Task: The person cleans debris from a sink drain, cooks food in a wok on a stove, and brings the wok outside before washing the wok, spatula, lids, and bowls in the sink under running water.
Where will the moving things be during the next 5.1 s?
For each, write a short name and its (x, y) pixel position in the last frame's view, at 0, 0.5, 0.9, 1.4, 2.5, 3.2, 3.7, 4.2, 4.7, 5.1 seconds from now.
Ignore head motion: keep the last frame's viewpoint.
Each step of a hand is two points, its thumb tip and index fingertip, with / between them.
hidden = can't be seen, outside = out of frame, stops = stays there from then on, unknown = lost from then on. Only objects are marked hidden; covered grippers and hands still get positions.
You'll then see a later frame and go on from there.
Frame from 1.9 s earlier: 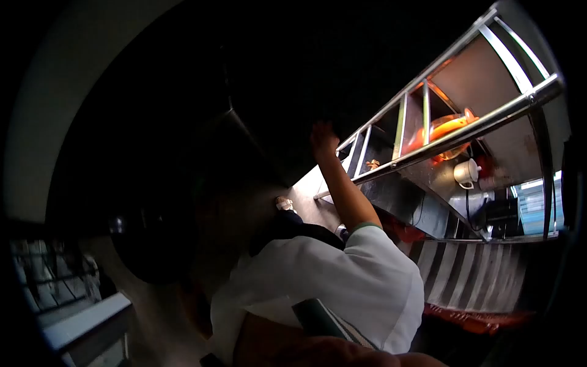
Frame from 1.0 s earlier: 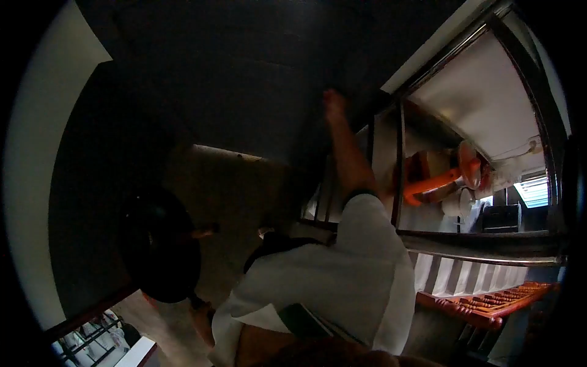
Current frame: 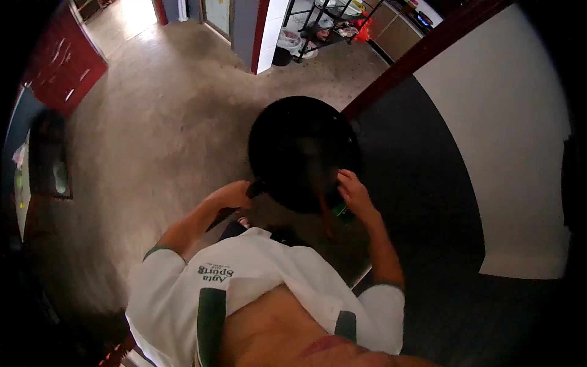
black wok with wooden handle: (305, 154) (283, 77) (298, 64) (323, 84) (306, 80) (313, 70) (327, 73) stops
metal spatula with wooden handle: (323, 197) (304, 74) (343, 59) (352, 88) (254, 129) (370, 74) (347, 25) (356, 30) stops
white square dish: hidden hidden hidden (465, 98) (443, 212) (457, 299) stops
chrome faucet lever: hidden hidden hidden hidden (502, 164) (502, 164) (513, 127) (505, 134) stops
left hand: (251, 205)/(249, 197) (245, 102)/(244, 97) (245, 79)/(248, 78) (249, 84)/(251, 82) (161, 144)/(166, 132) (67, 238)/(73, 203) (104, 134)/(121, 123) outside/(130, 7) unknown
right hand: (341, 188)/(335, 175) (304, 77)/(299, 74) (339, 40)/(341, 48) (340, 68)/(344, 73) (394, 234)/(419, 232) (529, 186)/(527, 189) (517, 114)/(504, 115) outside unknown

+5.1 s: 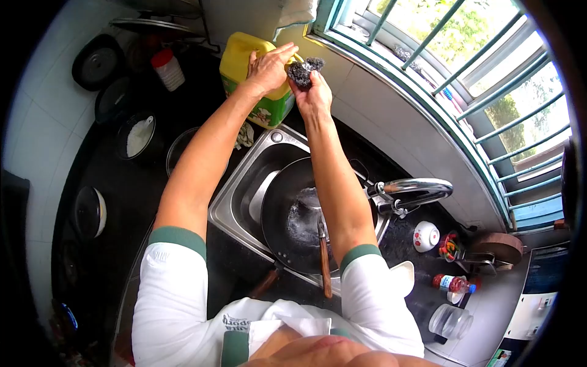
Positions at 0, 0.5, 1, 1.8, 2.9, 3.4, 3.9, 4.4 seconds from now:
metal spatula with wooden handle: (324, 246) (324, 246) (324, 246) (301, 243) (299, 244) (296, 242) (285, 236) (277, 237)
steel wool scrubber: (305, 72) (312, 212) (314, 210) (326, 221) (305, 208) (307, 208) (335, 202) (331, 201)
left hand: (282, 65)/(297, 48) (280, 78)/(290, 53) (277, 291)/(268, 268) (294, 255)/(295, 252) (289, 250)/(299, 246) (291, 241)/(299, 244) (280, 266)/(278, 241) (248, 263)/(266, 245)
right hand: (315, 70)/(309, 64) (313, 223)/(320, 211) (374, 236)/(373, 228) (314, 233)/(324, 220) (300, 214)/(301, 204) (303, 223)/(301, 209) (332, 210)/(331, 200) (328, 205)/(330, 198)

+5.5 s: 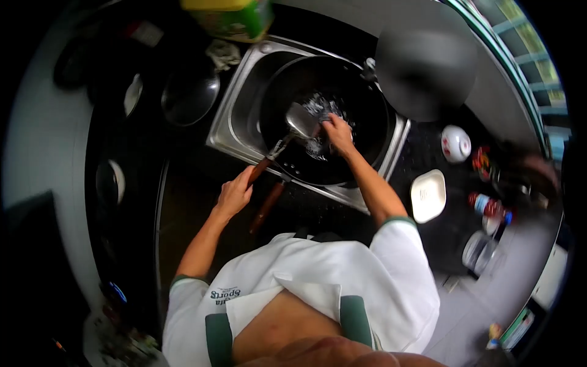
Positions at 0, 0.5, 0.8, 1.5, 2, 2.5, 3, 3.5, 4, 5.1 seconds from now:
metal spatula with wooden handle: (272, 156) (271, 169) (273, 175) (269, 157) (265, 162) (206, 151) (253, 139) (253, 132) stops
steel wool scrubber: (327, 119) (326, 116) (326, 113) (325, 108) (303, 103) (314, 127) (339, 123) (284, 119) (284, 131) (350, 107)
left hand: (251, 187)/(251, 165) (254, 193)/(260, 170) (268, 194)/(264, 174) (248, 187)/(251, 163) (237, 184)/(250, 161) (206, 188)/(196, 166) (248, 152)/(249, 133) (266, 205)/(268, 178) stops
right hand: (326, 123)/(327, 117) (310, 110)/(308, 107) (320, 100)/(322, 105) (326, 101)/(324, 99) (307, 103)/(303, 98) (316, 140)/(307, 129) (342, 138)/(334, 125) (282, 142)/(280, 121) (296, 157)/(281, 134) (353, 125)/(347, 110)

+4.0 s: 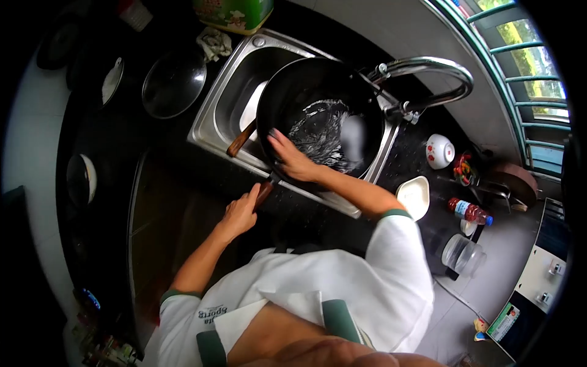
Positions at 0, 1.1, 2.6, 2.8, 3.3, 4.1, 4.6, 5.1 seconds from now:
black wok with wooden handle: (321, 124) (321, 125) (323, 125) (323, 124) (323, 125) (291, 106) (302, 126) (308, 123)
steel wool scrubber: (274, 135) (342, 113) (323, 151) (273, 112) (321, 137) (290, 126) (330, 123) (330, 123)
left hand: (253, 211)/(256, 183) (254, 211)/(257, 184) (251, 208)/(257, 182) (250, 209)/(256, 183) (270, 210)/(269, 204) (230, 234)/(221, 216) (274, 232)/(272, 214) (276, 222)/(277, 206)
right hand: (286, 162)/(271, 138) (342, 131)/(337, 116) (321, 172)/(319, 150) (270, 131)/(269, 107) (312, 145)/(311, 129) (297, 148)/(299, 127) (426, 104)/(430, 104) (398, 118)/(401, 110)

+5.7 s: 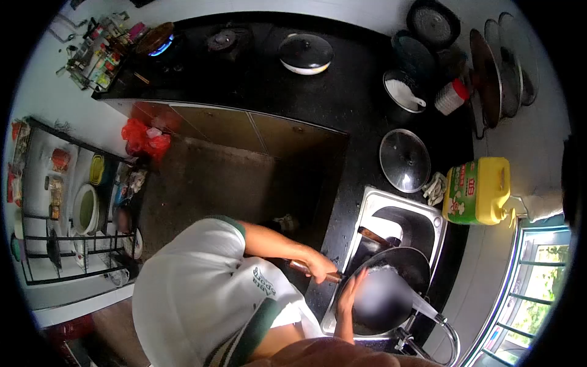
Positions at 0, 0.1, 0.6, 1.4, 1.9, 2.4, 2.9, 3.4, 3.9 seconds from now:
black wok with wooden handle: (385, 290) (385, 289) (387, 294) (387, 290) (412, 284) (419, 282) (389, 289) stops
steel wool scrubber: hidden hidden hidden (424, 264) (391, 298) (392, 275) (371, 307) (384, 299) (415, 296)
left hand: (316, 280)/(324, 277) (317, 280)/(325, 276) (318, 277)/(328, 277) (314, 274)/(324, 268) (352, 245)/(367, 243) (340, 256)/(366, 253) (315, 276)/(329, 269) (318, 272)/(330, 267) (318, 271)/(329, 266)
right hand: (353, 277)/(364, 267) (377, 260)/(391, 254) (370, 265)/(387, 255) (409, 268)/(420, 257) (388, 292)/(395, 293) (386, 272)/(394, 265) (357, 311)/(366, 303) (369, 303)/(382, 295) (402, 299)/(414, 291)

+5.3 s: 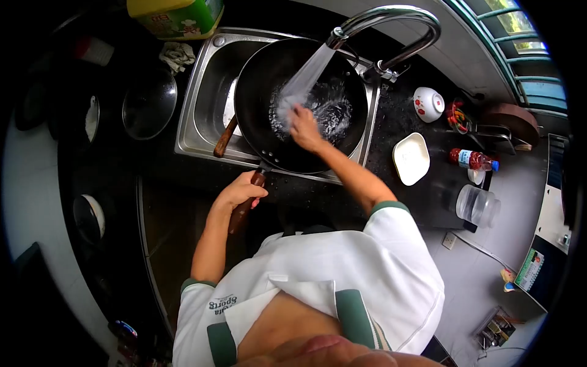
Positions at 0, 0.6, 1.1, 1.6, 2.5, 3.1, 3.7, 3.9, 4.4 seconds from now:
black wok with wooden handle: (301, 106) (256, 80) (300, 117) (295, 112) (300, 106) (282, 96) (261, 119) (258, 139) (247, 187)
steel wool scrubber: (293, 116) (314, 116) (330, 117) (320, 75) (293, 138) (337, 100) (306, 89) (319, 83) hidden
left hand: (267, 194)/(263, 186) (218, 211)/(207, 188) (276, 210)/(274, 200) (271, 201)/(269, 194) (276, 196)/(274, 188) (238, 204)/(231, 191) (238, 246)/(230, 240) (245, 250)/(239, 244) (260, 265)/(251, 253)
right hand: (295, 127)/(290, 111) (216, 126)/(213, 95) (332, 133)/(322, 120) (321, 86)/(310, 73) (294, 154)/(286, 135) (337, 112)/(332, 100) (307, 80)/(302, 78) (315, 72)/(314, 73) (309, 95)/(306, 88)

